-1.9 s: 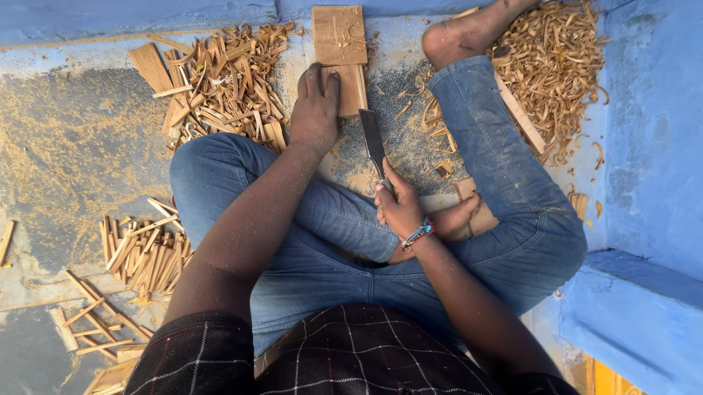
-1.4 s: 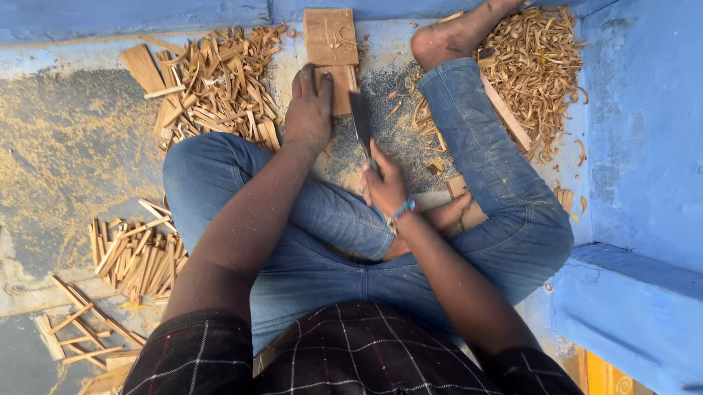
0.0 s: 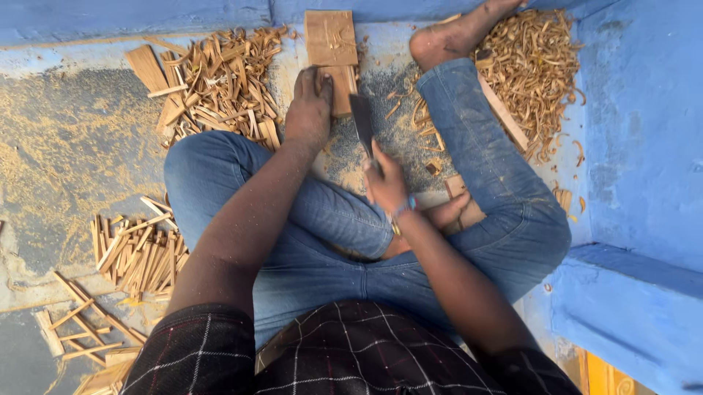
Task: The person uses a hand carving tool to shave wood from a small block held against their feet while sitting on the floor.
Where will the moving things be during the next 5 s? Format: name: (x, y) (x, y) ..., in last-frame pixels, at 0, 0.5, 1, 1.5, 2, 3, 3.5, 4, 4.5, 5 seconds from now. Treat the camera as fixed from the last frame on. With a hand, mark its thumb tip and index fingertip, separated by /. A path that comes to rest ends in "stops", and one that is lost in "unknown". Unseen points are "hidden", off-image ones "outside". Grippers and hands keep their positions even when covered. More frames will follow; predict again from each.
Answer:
wide flat-bladed chisel: (366, 135) (362, 122) (367, 136) (365, 98) (366, 125) (369, 153) (358, 146) (357, 148) (355, 147) (361, 133)
left hand: (312, 110)/(321, 68) (321, 91)/(326, 66) (321, 99)/(330, 72) (322, 104)/(332, 72) (321, 96)/(333, 68) (323, 110)/(333, 78) (339, 108)/(354, 88) (335, 105)/(357, 88) (336, 105)/(357, 89) (335, 102)/(355, 84)
right hand: (364, 158)/(367, 132) (366, 165)/(372, 136) (367, 163)/(373, 135) (366, 145)/(375, 117) (369, 137)/(379, 109) (369, 188)/(373, 163) (356, 182)/(364, 151) (352, 182)/(363, 149) (353, 182)/(362, 149) (361, 171)/(364, 138)

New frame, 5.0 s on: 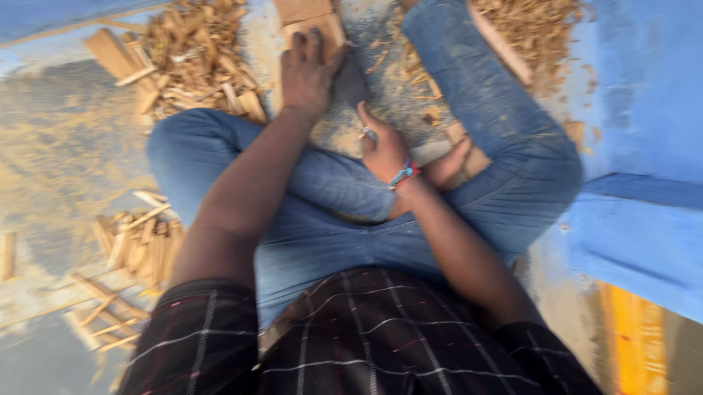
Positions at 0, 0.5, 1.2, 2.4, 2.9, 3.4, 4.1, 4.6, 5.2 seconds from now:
wide flat-bladed chisel: (356, 97) (352, 101) (348, 84) (350, 81) (356, 84) (353, 80) (350, 69) (354, 68) (352, 63)
left hand: (325, 67)/(344, 44) (324, 65)/(344, 37) (315, 61)/(315, 16) (311, 68)/(306, 23) (311, 71)/(307, 24) (312, 75)/(308, 31) (312, 70)/(307, 27) stops
right hand: (362, 138)/(360, 101) (359, 137)/(357, 101) (359, 131)/(358, 93) (356, 118)/(355, 82) (363, 120)/(361, 87) (358, 115)/(356, 77) (362, 117)/(361, 86) (357, 105)/(356, 71) (361, 109)/(357, 75)

